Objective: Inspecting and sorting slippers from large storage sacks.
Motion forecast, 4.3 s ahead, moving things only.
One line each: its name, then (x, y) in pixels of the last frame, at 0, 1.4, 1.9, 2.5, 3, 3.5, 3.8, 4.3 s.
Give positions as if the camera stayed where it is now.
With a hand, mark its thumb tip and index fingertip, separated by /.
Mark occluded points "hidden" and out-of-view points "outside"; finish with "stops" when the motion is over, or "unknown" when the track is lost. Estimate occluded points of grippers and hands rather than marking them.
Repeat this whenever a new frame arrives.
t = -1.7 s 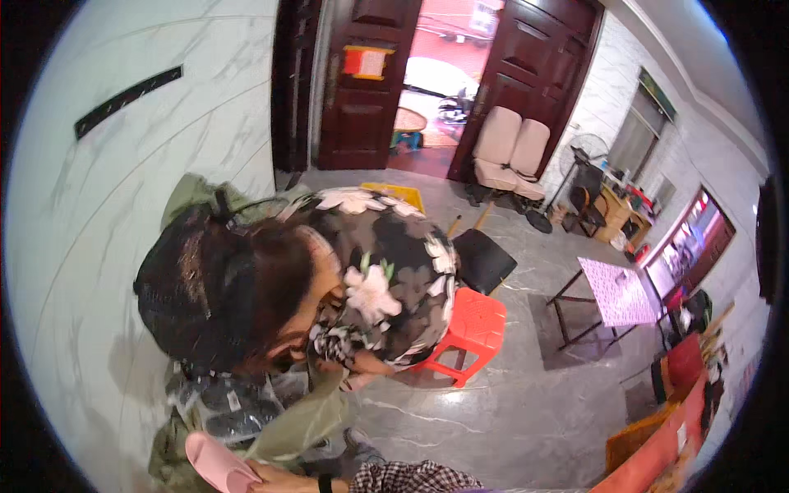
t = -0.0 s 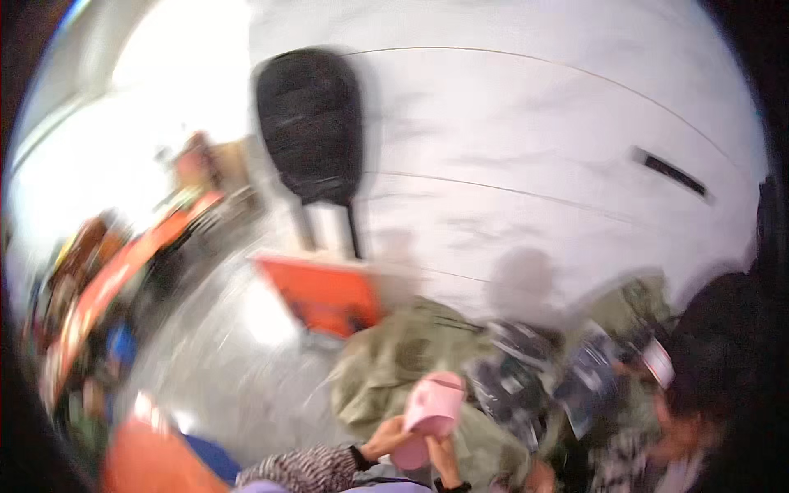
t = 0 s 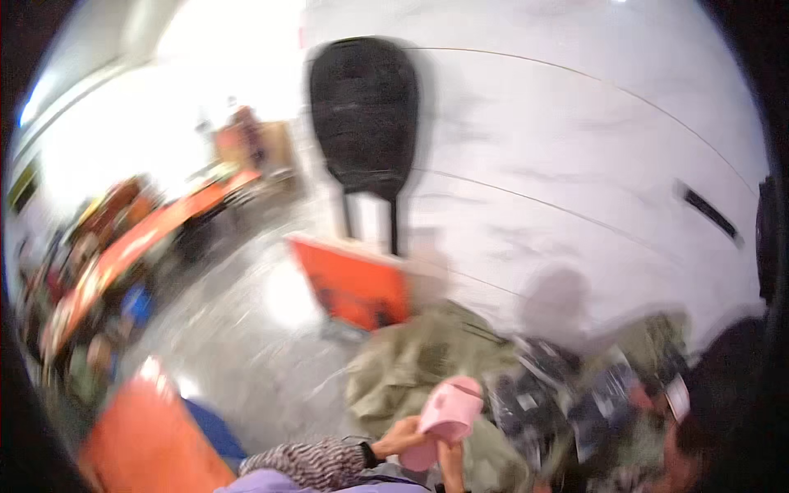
pink slipper: (443, 422) (221, 397) (174, 374) (142, 335) (118, 316) (102, 314) (96, 315) (84, 295)
clear plastic bag with a pink slipper inside: hidden (207, 426) hidden hidden hidden (110, 309) (105, 309) hidden
left hand: (432, 434)/(437, 427) (221, 411)/(225, 408) (174, 380)/(179, 380) (144, 340)/(145, 340) (118, 321)/(121, 322) (102, 315)/(104, 319) (96, 315)/(98, 319) (84, 296)/(86, 299)
right hand: (439, 435)/(444, 425) (283, 412)/(289, 413) (247, 359)/(251, 359) (195, 310)/(197, 310) (164, 294)/(165, 296) (120, 264)/(123, 265) (120, 262)/(122, 262) (124, 287)/(128, 289)

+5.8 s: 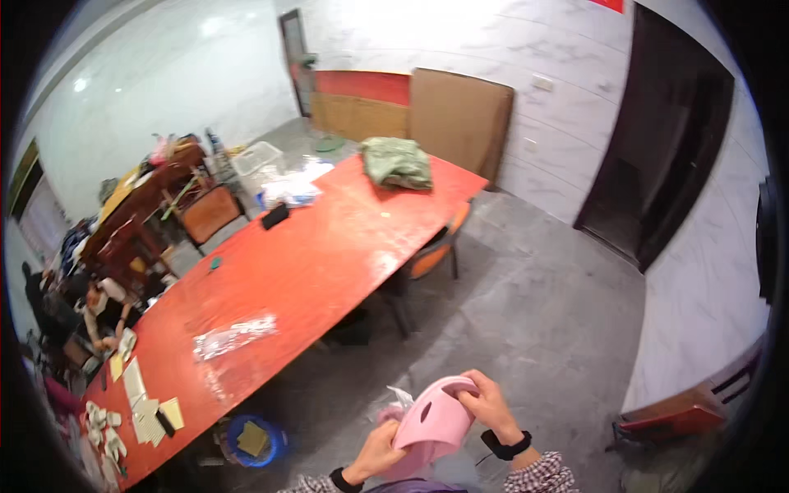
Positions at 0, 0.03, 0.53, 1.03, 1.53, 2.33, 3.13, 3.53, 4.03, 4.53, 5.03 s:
pink slipper: (430, 425) (447, 416) (552, 294) (539, 174) (502, 122) (455, 82) (375, 82) (337, 89) (286, 97) (227, 110) (182, 149)
clear plastic bag with a pink slipper inside: (393, 409) (407, 402) (490, 261) (522, 184) (491, 136) (456, 92) (381, 91) (345, 94) (301, 100) (246, 105) (198, 141)
left hand: (413, 446)/(412, 435) (426, 437)/(424, 426) (542, 300)/(539, 298) (538, 178)/(537, 181) (505, 124)/(505, 126) (459, 82)/(457, 85) (381, 83)/(379, 86) (344, 87)/(342, 91) (292, 97)/(290, 100) (234, 108)/(232, 112) (188, 143)/(186, 149)
right hand: (463, 392)/(459, 385) (478, 384)/(474, 376) (578, 264)/(574, 263) (616, 227)/(613, 233) (552, 133)/(550, 135) (468, 81)/(465, 85) (388, 77)/(384, 80) (348, 82)/(345, 85) (295, 89)/(291, 93) (236, 105)/(231, 110) (188, 145)/(185, 150)

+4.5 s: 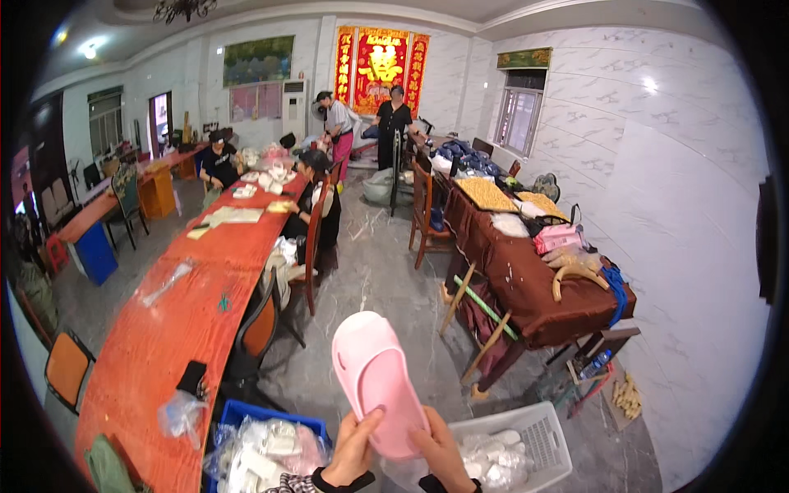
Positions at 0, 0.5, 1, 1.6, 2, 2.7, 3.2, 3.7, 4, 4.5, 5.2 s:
pink slipper: (378, 383) (373, 261) (382, 210) (373, 183) (372, 174) (368, 157) (372, 152) stops
clear plastic bag with a pink slipper inside: (401, 471) (384, 302) (380, 236) (378, 200) (377, 185) (376, 163) (377, 157) stops
left hand: (378, 412)/(387, 405) (373, 273)/(373, 271) (380, 221)/(382, 223) (373, 191)/(373, 193) (371, 177)/(372, 179) (367, 157)/(366, 159) (370, 152)/(370, 154) (373, 148)/(372, 150) stops
right hand: (413, 427)/(410, 405) (391, 277)/(387, 273) (396, 218)/(400, 212) (384, 186)/(382, 184) (394, 170)/(398, 168) (399, 164)/(404, 166) (405, 175)/(409, 174) (403, 184)/(407, 183) (406, 187)/(410, 183) (405, 190)/(409, 190) (406, 198)/(409, 200)

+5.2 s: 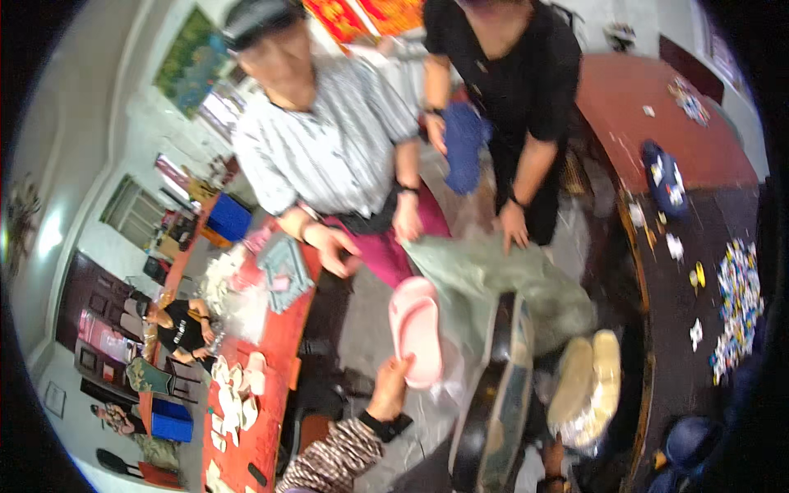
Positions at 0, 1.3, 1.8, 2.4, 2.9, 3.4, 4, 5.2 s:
pink slipper: (417, 333) (406, 346) (404, 351) (382, 382) (388, 379) (406, 376) (406, 370) (382, 387)
clear plastic bag with a pink slipper inside: (430, 410) (433, 401) (434, 408) hidden hidden (433, 427) (430, 426) (374, 472)
left hand: (409, 359)/(416, 358) (400, 370)/(408, 366) (379, 381)/(385, 381) (367, 406)/(375, 401) (373, 405)/(380, 399) (389, 395)/(395, 394) (380, 393)/(388, 390) (368, 426)/(376, 418)
right hand: (542, 440)/(552, 430) (537, 438)/(541, 427) (526, 450)/(537, 437) (539, 431)/(564, 411) (534, 450)/(546, 437) (510, 484)/(518, 477) (540, 457)/(555, 446) (380, 433)/(398, 415)

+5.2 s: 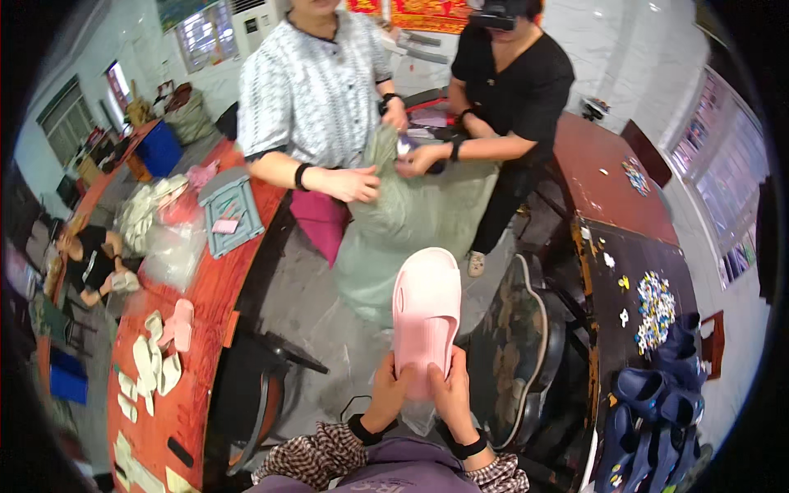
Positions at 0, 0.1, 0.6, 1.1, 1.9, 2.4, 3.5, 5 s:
pink slipper: (427, 320) (410, 328) (434, 353) (405, 371) (379, 383) (324, 407) (275, 413) hidden
clear plastic bag with a pink slipper inside: (417, 414) (372, 367) (373, 424) (357, 460) (330, 459) (333, 463) (272, 458) hidden
left hand: (410, 363)/(411, 357) (402, 372)/(400, 363) (381, 432)/(381, 428) (357, 462)/(359, 459) (326, 464)/(329, 460) (323, 455)/(332, 449) (296, 446)/(303, 449) unknown
right hand: (430, 365)/(443, 347) (423, 372)/(432, 354) (427, 389)/(396, 378) (399, 401)/(372, 399) (374, 414)/(349, 410) (354, 427)/(350, 418) (294, 441)/(295, 427) unknown

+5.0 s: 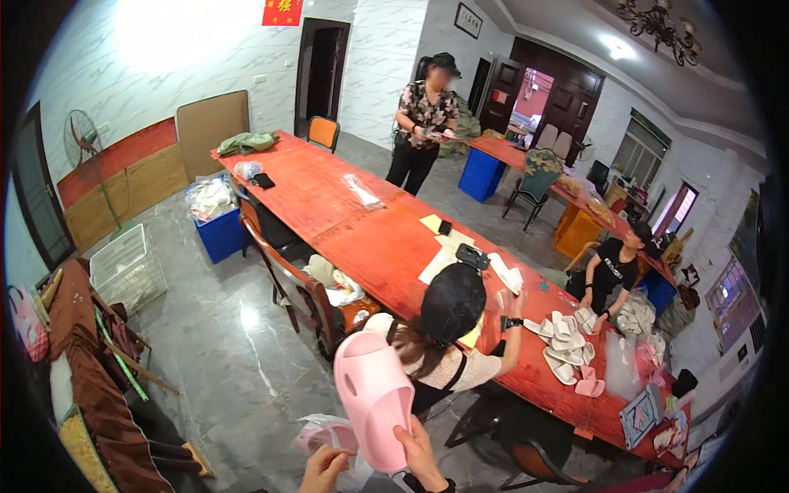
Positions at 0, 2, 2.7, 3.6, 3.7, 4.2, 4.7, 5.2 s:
pink slipper: (375, 401) (341, 140) (266, 155) (187, 158) (184, 157) (184, 150) (178, 138) (182, 131)
clear plastic bag with a pink slipper inside: (329, 441) (173, 240) (188, 206) (152, 195) (151, 192) (154, 178) (145, 171) (149, 168)
left hand: (343, 458)/(354, 458) (165, 244)/(169, 245) (175, 205)/(179, 208) (147, 197)/(150, 194) (146, 195)/(149, 193) (149, 179)/(151, 178) (143, 174)/(146, 172) (146, 169)/(149, 168)
right hand: (398, 427)/(393, 414) (338, 142)/(341, 143) (261, 160)/(263, 161) (183, 162)/(189, 162) (182, 160)/(187, 161) (182, 153)/(187, 153) (172, 142)/(179, 142) (177, 134)/(183, 134)

